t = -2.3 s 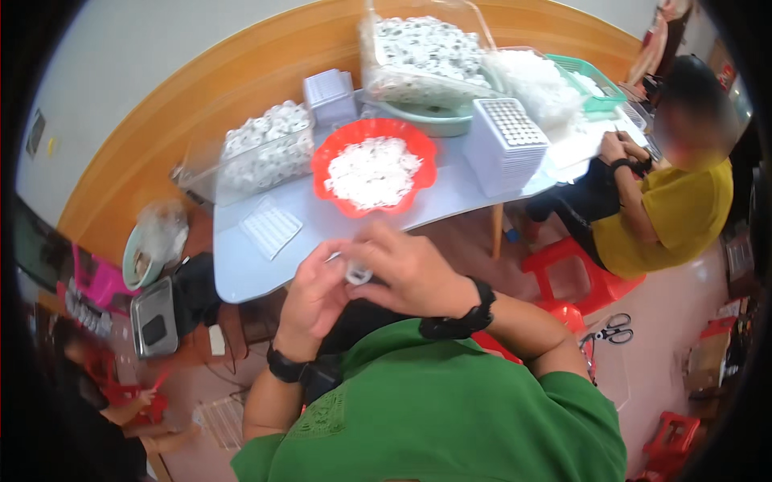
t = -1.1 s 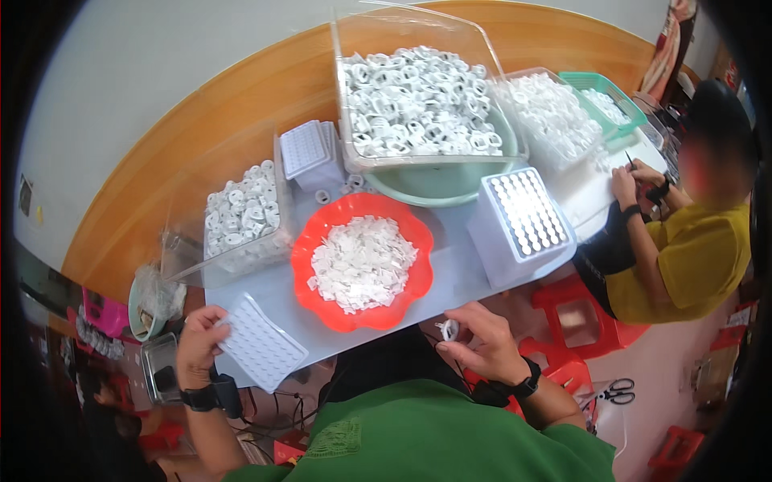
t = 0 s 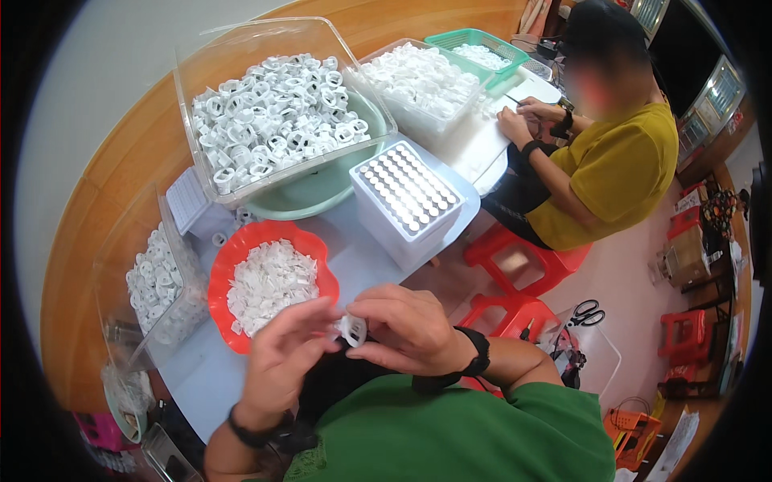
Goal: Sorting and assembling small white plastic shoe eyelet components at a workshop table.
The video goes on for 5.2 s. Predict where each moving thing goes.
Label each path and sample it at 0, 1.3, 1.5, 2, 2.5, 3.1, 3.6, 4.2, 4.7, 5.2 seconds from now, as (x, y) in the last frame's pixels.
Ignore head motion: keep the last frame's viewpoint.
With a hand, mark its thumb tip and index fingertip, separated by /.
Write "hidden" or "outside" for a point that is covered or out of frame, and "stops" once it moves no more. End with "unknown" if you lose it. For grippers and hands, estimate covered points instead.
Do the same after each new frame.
round white plastic housing: (352, 329) (353, 293) (354, 298) (365, 310) (363, 320) (368, 324) (356, 311) (346, 316) (338, 331) (346, 334)
left hand: (319, 339)/(323, 303) (335, 300)/(353, 274) (337, 304)/(355, 277) (347, 313)/(364, 297) (353, 321)/(365, 310) (357, 323)/(369, 314) (341, 309)/(356, 301) (329, 315)/(345, 303) (323, 332)/(336, 319) (334, 335)/(347, 323)
right hand: (355, 347)/(352, 307) (419, 224)/(429, 218) (425, 222)/(434, 217) (391, 305)/(391, 295) (375, 322)/(373, 319) (398, 283)/(406, 276) (418, 213)/(427, 218) (417, 220)/(422, 218) (356, 338)/(350, 330) (361, 339)/(365, 334)

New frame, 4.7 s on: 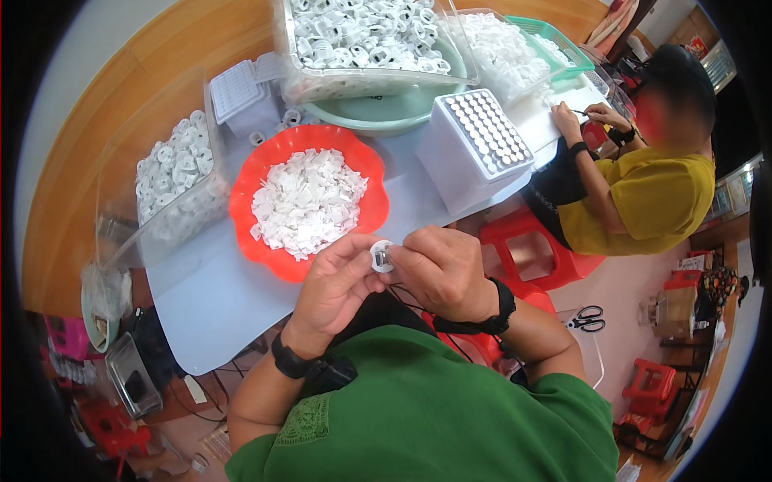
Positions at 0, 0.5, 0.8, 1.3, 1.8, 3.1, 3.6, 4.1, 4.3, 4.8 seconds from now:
round white plastic housing: (382, 255) (389, 262) (391, 266) (394, 263) (396, 264) (400, 276) (389, 275) (249, 269) (254, 272) (262, 274)
left hand: (367, 253)/(384, 242) (376, 259)/(391, 250) (379, 264)/(394, 253) (386, 261)/(400, 252) (388, 262)/(400, 252) (409, 287)/(404, 267) (393, 277)/(396, 266) (230, 267)/(245, 246) (232, 273)/(247, 251) (242, 278)/(261, 256)
right hand: (402, 267)/(403, 255) (405, 269)/(414, 264) (407, 269)/(419, 264) (413, 271)/(419, 264) (399, 261)/(409, 246) (411, 283)/(413, 280) (404, 286)/(404, 280) (352, 220)/(354, 217) (333, 225)/(331, 221) (331, 233)/(329, 226)

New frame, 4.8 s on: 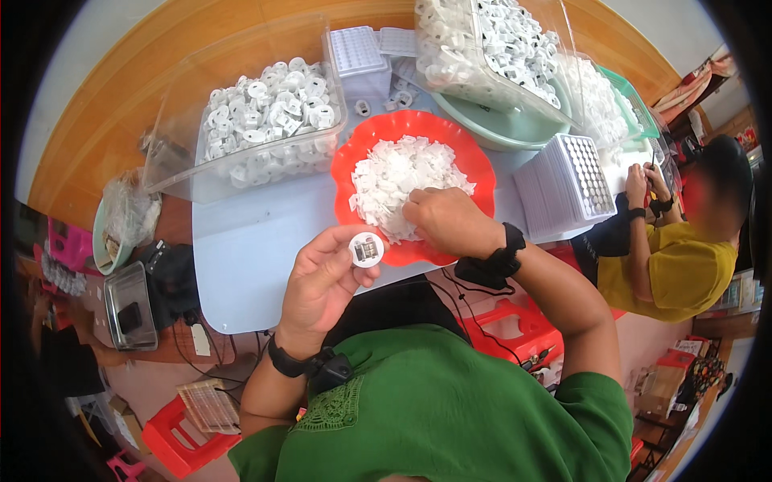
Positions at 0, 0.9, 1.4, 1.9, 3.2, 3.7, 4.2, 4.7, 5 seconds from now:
round white plastic housing: (365, 249) (397, 259) (420, 250) (421, 265) (429, 261) (422, 268) (329, 180) hidden hidden
small white plastic cover: hidden (442, 224) (454, 224) (430, 264) (431, 261) hidden hidden hidden hidden
left hand: (343, 248)/(366, 230) (403, 260)/(411, 250) (408, 254)/(422, 230) (405, 260)/(419, 248) (419, 265)/(430, 249) (415, 273)/(420, 257) (320, 186)/(331, 174) (353, 192)/(371, 183) (355, 216)/(370, 210)
right hand: (420, 225)/(421, 218) (447, 219)/(449, 217) (460, 228)/(457, 216) (449, 275)/(437, 267) (444, 264)/(450, 256) (435, 273)/(439, 267) (461, 251)/(469, 245) (510, 61)/(513, 58) (466, 65)/(473, 56)

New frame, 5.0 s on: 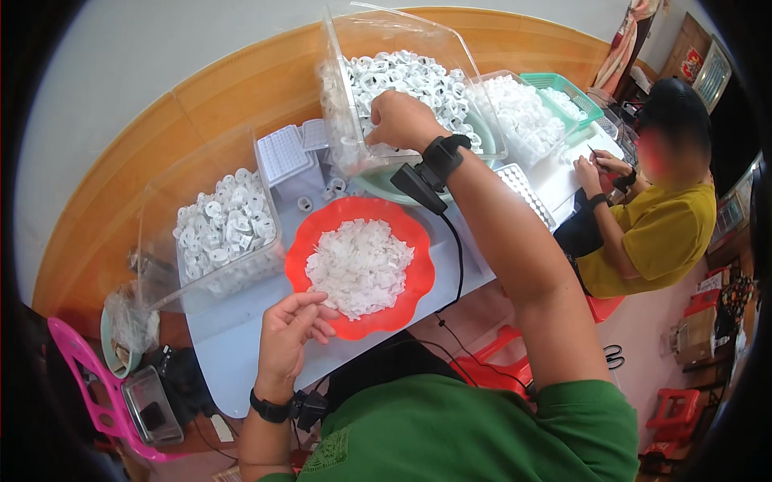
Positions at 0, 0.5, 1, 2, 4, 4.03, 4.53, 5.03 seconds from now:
round white plastic housing: hidden hidden hidden (360, 331) (407, 308) (407, 309) (413, 322) (411, 332)
left hand: (312, 305)/(325, 297) (319, 314)/(331, 305) (321, 325)/(333, 315) (346, 341)/(358, 314) (388, 310)/(403, 295) unknown
right hand: (378, 140)/(383, 128) (400, 121)/(396, 119) (387, 122)/(381, 120) (370, 332)/(372, 329) (523, 220)/(526, 222) (522, 221)/(525, 221) (439, 326)/(438, 315) (426, 332)/(431, 326)

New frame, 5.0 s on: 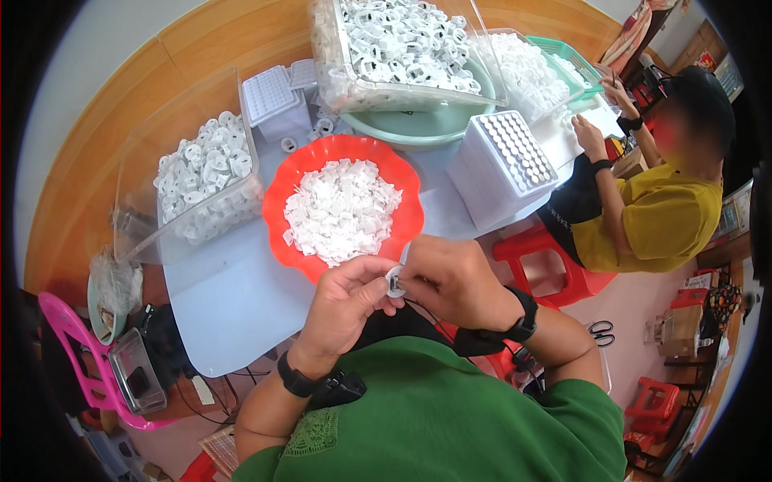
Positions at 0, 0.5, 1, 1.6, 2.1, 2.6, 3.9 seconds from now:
right hand: (411, 283)/(416, 276) (504, 218)/(507, 212) (539, 182)/(541, 182) (525, 206)/(529, 201) (408, 287)/(407, 279) (411, 288)/(412, 283) (414, 295)/(416, 288)

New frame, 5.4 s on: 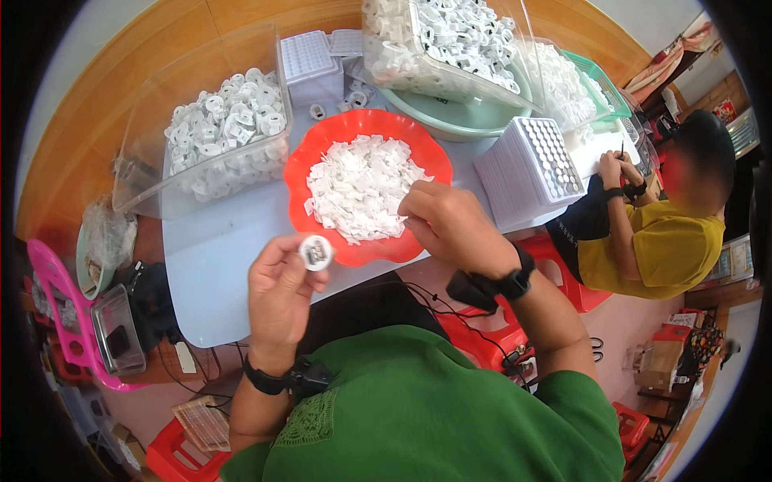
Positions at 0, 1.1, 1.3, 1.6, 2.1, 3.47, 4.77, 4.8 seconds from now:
round white plastic housing: (316, 252) (321, 257) (332, 258) (360, 260) (369, 264) (371, 271) hidden hidden
small white plastic cover: hidden hidden (384, 217) (377, 248) (374, 264) hidden hidden hidden
left hand: (303, 256)/(314, 239) (301, 259)/(315, 245) (314, 259)/(330, 243) (339, 260)/(358, 243) (350, 262)/(369, 247) (366, 270)/(375, 250) (311, 226)/(333, 220) (314, 227)/(335, 222)
right hand: (411, 222)/(410, 218) (385, 211)/(383, 203) (386, 217)/(387, 214) (388, 247)/(388, 245) (393, 260)/(396, 256) (384, 271)/(388, 263) (473, 46)/(474, 47) (478, 43)/(478, 43)

